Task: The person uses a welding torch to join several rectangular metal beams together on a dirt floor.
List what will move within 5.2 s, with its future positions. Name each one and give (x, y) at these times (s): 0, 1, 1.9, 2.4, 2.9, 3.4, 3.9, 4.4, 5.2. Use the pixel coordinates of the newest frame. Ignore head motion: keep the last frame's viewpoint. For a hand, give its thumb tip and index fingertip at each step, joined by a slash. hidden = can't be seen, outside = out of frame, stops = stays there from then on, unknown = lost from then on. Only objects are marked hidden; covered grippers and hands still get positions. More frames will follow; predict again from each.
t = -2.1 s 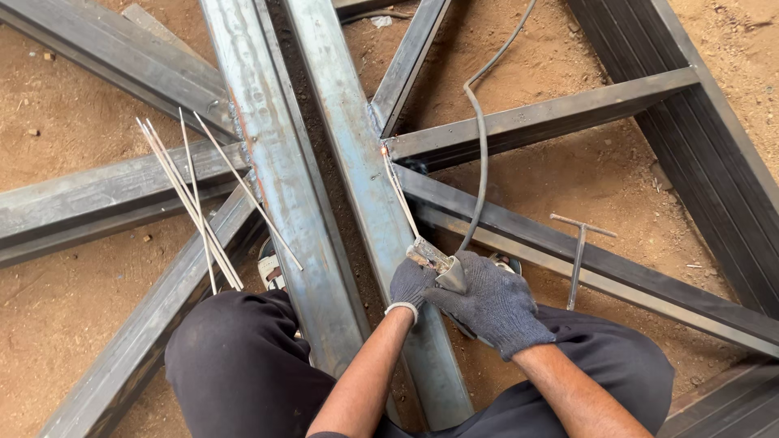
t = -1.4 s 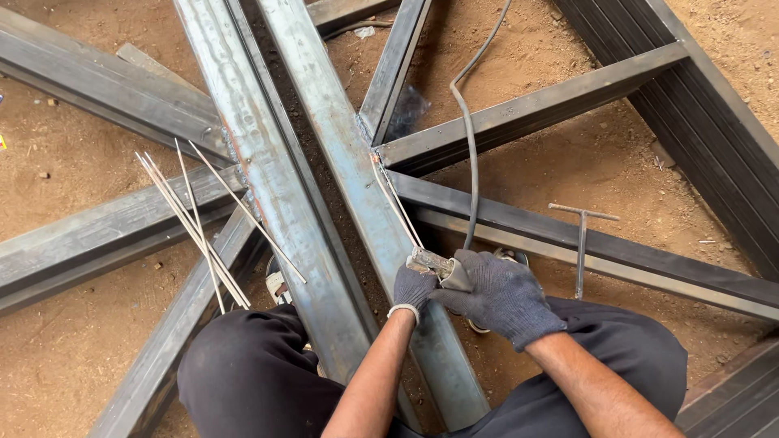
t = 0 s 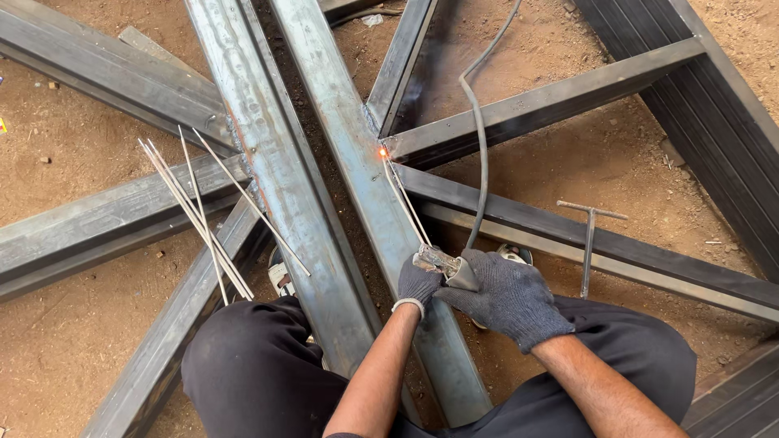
welding electrode holder with cable: (459, 274) (457, 270) (471, 262) (475, 260) (490, 247) (493, 248) (490, 244) (478, 237) (473, 238)
thin welding rod: (405, 209) (406, 209) (413, 219) (417, 224) (417, 222) stops
left hand: (439, 266)/(437, 260) (437, 263)/(435, 263) (439, 253)/(438, 264) (439, 253)/(437, 260) (434, 253)/(438, 259) (425, 240)/(431, 247) stops
right hand: (435, 299)/(461, 264) (434, 297)/(462, 268) (445, 285)/(469, 275) (450, 282)/(473, 262) (463, 266)/(484, 257) (467, 268)/(490, 258) (463, 265)/(485, 260) (452, 248)/(469, 252) (447, 255)/(472, 251)

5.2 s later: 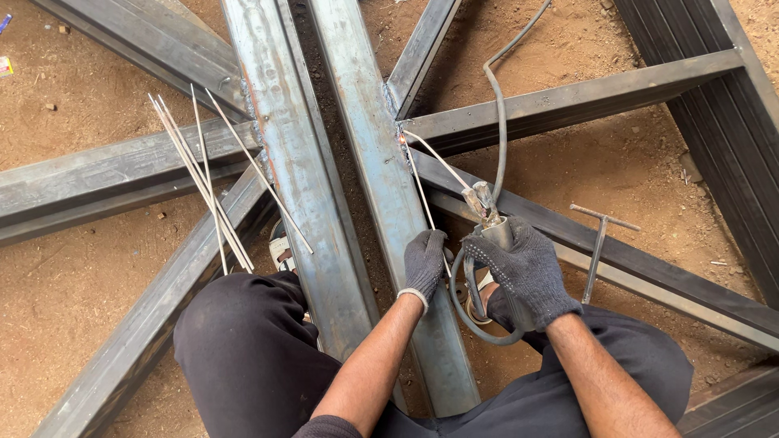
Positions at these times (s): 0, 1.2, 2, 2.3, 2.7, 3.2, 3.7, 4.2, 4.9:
right hand: (468, 247)/(492, 246) (466, 244)/(487, 247) (463, 240)/(483, 242) (463, 241)/(480, 240) (462, 236)/(480, 237) (458, 231)/(479, 235) stops

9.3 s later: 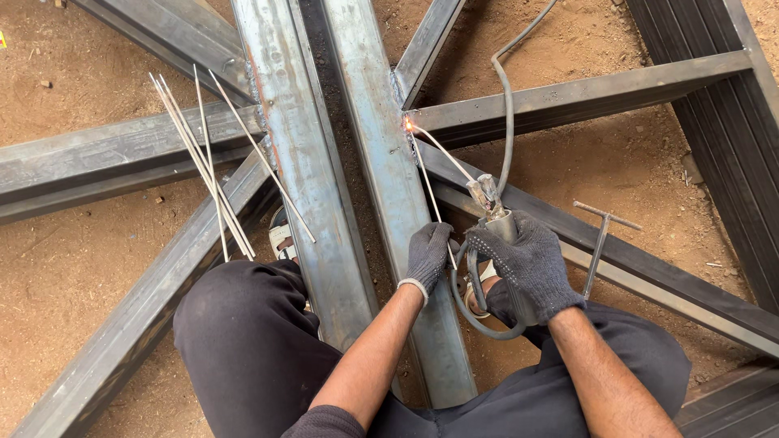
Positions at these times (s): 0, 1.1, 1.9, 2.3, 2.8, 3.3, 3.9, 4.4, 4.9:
thin welding rod: (433, 202) (433, 202) (433, 202) (435, 203) (434, 203) (434, 202) (434, 203) (431, 208) (386, 142)
left hand: (446, 225)/(453, 231) (446, 225)/(453, 234) (446, 225)/(453, 232) (447, 224)/(454, 232) (447, 225)/(452, 231) (447, 225)/(453, 232) (448, 226)/(454, 233) (444, 227)/(451, 233) (411, 174)/(421, 179)

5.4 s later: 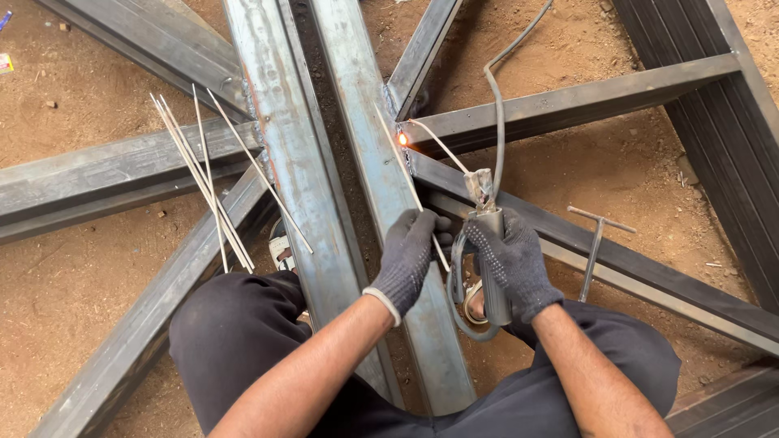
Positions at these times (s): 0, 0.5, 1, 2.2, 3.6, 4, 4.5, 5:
right hand: (471, 225)/(474, 229) (459, 230)/(468, 232) stops

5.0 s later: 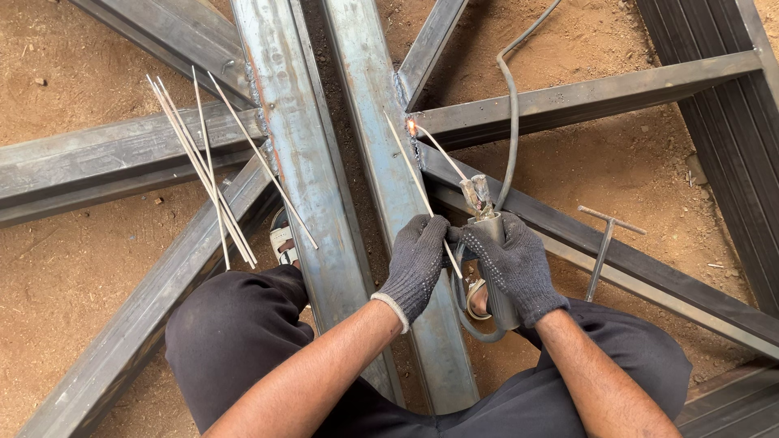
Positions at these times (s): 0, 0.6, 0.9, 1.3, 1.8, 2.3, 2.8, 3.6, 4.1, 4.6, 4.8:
welding electrode holder with cable: (487, 229) (521, 222) (464, 241) (499, 222) (494, 224) (497, 222) (494, 223) (493, 223) (490, 218) stops
left hand: (442, 219)/(450, 233) (447, 217)/(458, 228) (428, 222)/(435, 235) (443, 228)/(453, 237) (445, 230)/(453, 246) (447, 227)/(453, 240) (446, 228)/(453, 243) (446, 229)/(450, 245) (441, 225)/(448, 242) stops
right hand: (468, 236)/(483, 234) (525, 196)/(504, 209) (452, 257)/(469, 246) (476, 224)/(484, 225) (473, 227)/(481, 231) (474, 226)/(481, 228) (472, 228)/(482, 230) (470, 229)/(482, 233) (468, 224)/(478, 223) stops

